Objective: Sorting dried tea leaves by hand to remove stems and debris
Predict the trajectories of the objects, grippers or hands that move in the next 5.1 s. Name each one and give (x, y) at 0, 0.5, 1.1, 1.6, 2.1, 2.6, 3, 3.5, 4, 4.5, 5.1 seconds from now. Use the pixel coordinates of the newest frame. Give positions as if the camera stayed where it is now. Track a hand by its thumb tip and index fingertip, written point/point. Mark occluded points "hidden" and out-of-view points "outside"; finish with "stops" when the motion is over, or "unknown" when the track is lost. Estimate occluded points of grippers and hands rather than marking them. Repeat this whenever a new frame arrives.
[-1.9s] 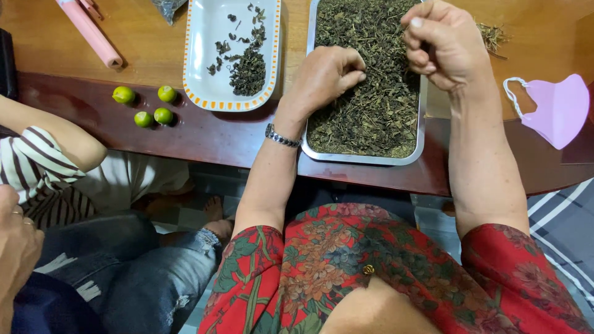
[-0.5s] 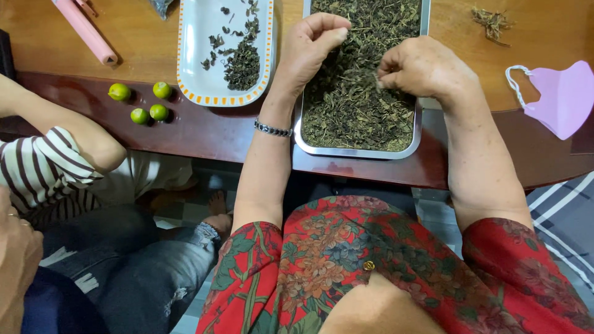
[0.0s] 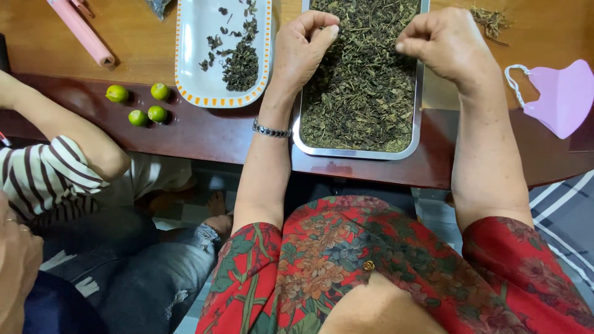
left hand: (335, 30)/(339, 27) (341, 33)/(345, 31) (356, 63)/(353, 67) (345, 41)/(342, 51) (346, 41)/(341, 50) (343, 38)/(339, 46) (339, 35)/(337, 43) (337, 33)/(336, 42) (341, 33)/(341, 37) (291, 60)/(292, 49) (225, 76)/(223, 61)
right hand: (396, 48)/(397, 45) (369, 62)/(372, 48) (399, 29)/(394, 29) (391, 29)/(391, 29) (388, 45)/(390, 43) (377, 58)/(382, 44) (395, 22)/(406, 26) (382, 45)/(383, 39) (379, 49)/(389, 49) (373, 59)/(375, 46) (392, 4)/(399, 15)

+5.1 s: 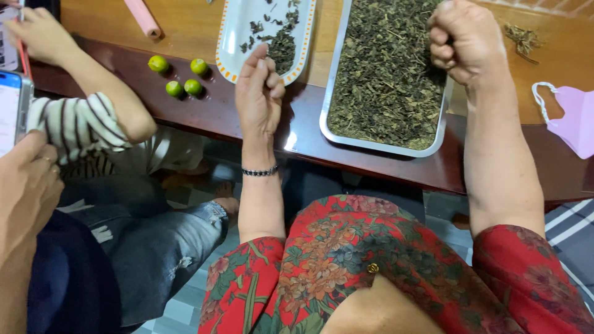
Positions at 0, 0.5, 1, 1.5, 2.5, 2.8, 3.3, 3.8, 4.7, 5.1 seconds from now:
white dish with orange-patterned rim: (266, 32) (266, 32) (266, 33) (276, 43) (269, 24) stops
left hand: (264, 60)/(264, 46) (246, 34)/(245, 13) (292, 91)/(288, 78) (302, 107)/(295, 87) (341, 63)/(343, 43) (351, 49)/(353, 41) outside (379, 16)/(395, 0) (356, 4)/outside (385, 26)/(387, 11)
right hand: (432, 12)/(438, 23) (350, 8)/(357, 3) outside unknown

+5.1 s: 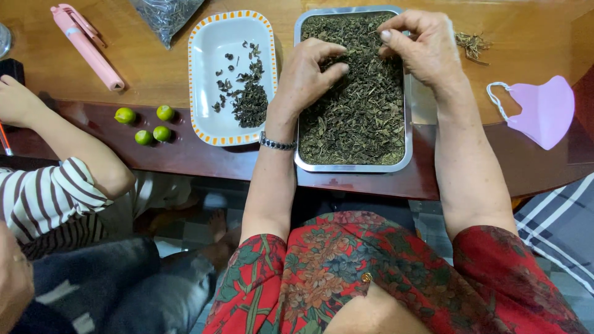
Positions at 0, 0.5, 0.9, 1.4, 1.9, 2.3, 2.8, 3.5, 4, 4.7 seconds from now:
left hand: (345, 66)/(345, 50) (336, 59)/(338, 47) (344, 64)/(345, 57) (347, 74)/(347, 67) (360, 76)/(369, 65) (357, 83)/(353, 75) (339, 50)/(335, 56) (322, 47)/(331, 36) (319, 38)/(330, 31) (330, 38)/(337, 37)
right hand: (381, 34)/(379, 34) (365, 56)/(373, 55) (368, 49)/(372, 51) (375, 29)/(384, 43) (371, 43)/(379, 42) (379, 27)/(376, 44) (378, 47)/(377, 39) (345, 35)/(354, 62) (365, 64)/(367, 63) (372, 52)/(378, 53)

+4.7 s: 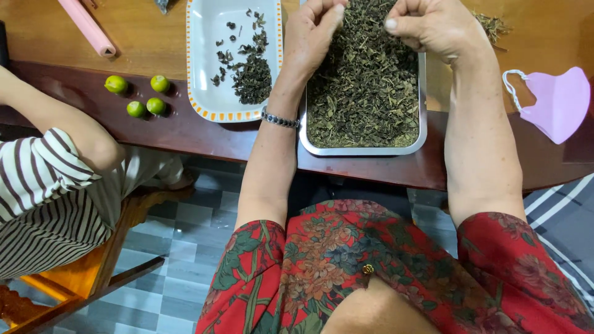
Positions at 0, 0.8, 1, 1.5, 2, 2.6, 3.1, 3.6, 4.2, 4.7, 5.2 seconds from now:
left hand: (342, 9)/(349, 7) (364, 32)/(361, 19) (382, 50)/(380, 49) (399, 79)/(387, 75) (355, 43)/(350, 56) (343, 40)/(347, 41) (337, 41)/(346, 44) (326, 38)/(328, 47) (308, 61)/(312, 58) (312, 112)/(300, 117) (312, 106)/(299, 90)
right hand: (386, 27)/(393, 28) outside outside outside/(459, 4) (430, 4)/(454, 13) (372, 88)/(369, 78) (374, 92)/(370, 78) (386, 49)/(389, 47) (415, 10)/(414, 21) (336, 100)/(327, 81) (355, 75)/(344, 56)

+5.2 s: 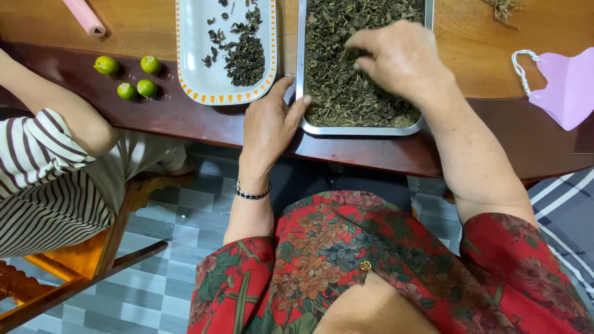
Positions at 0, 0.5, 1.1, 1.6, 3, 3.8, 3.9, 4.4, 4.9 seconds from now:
left hand: (307, 97)/(295, 80) (318, 64)/(309, 67) (325, 53)/(334, 57) (404, 114)/(404, 99) (360, 12)/(348, 30) (346, 53)/(346, 52) (342, 50)/(343, 48) (341, 31)/(337, 35) (347, 33)/(345, 27)
right hand: (353, 64)/(342, 44) (385, 38)/(395, 27) (396, 28)/(418, 35) (403, 23)/(435, 27) (391, 23)/(393, 24) (392, 39)/(396, 39) (394, 29)/(401, 30) (367, 44)/(366, 39) (381, 27)/(386, 34)

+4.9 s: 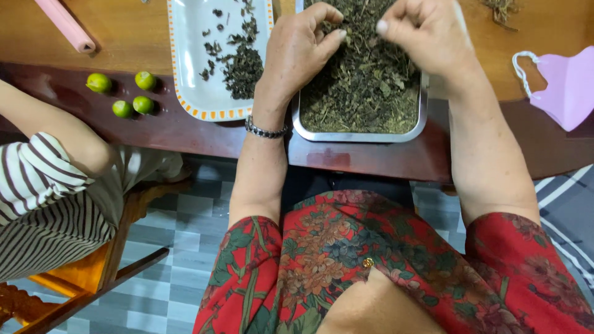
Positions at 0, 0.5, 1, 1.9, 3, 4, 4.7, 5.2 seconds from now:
left hand: (343, 33)/(341, 27) (376, 102)/(368, 107) (383, 95)/(376, 89) (338, 19)/(336, 22) (350, 57)/(355, 51) (354, 25)/(354, 28) outside (348, 27)/(349, 24)
right hand: (377, 25)/(383, 32) outside outside (403, 10)/(400, 8) (387, 13)/(383, 14) outside/(397, 7) (341, 58)/(347, 36) (375, 22)/(376, 23)

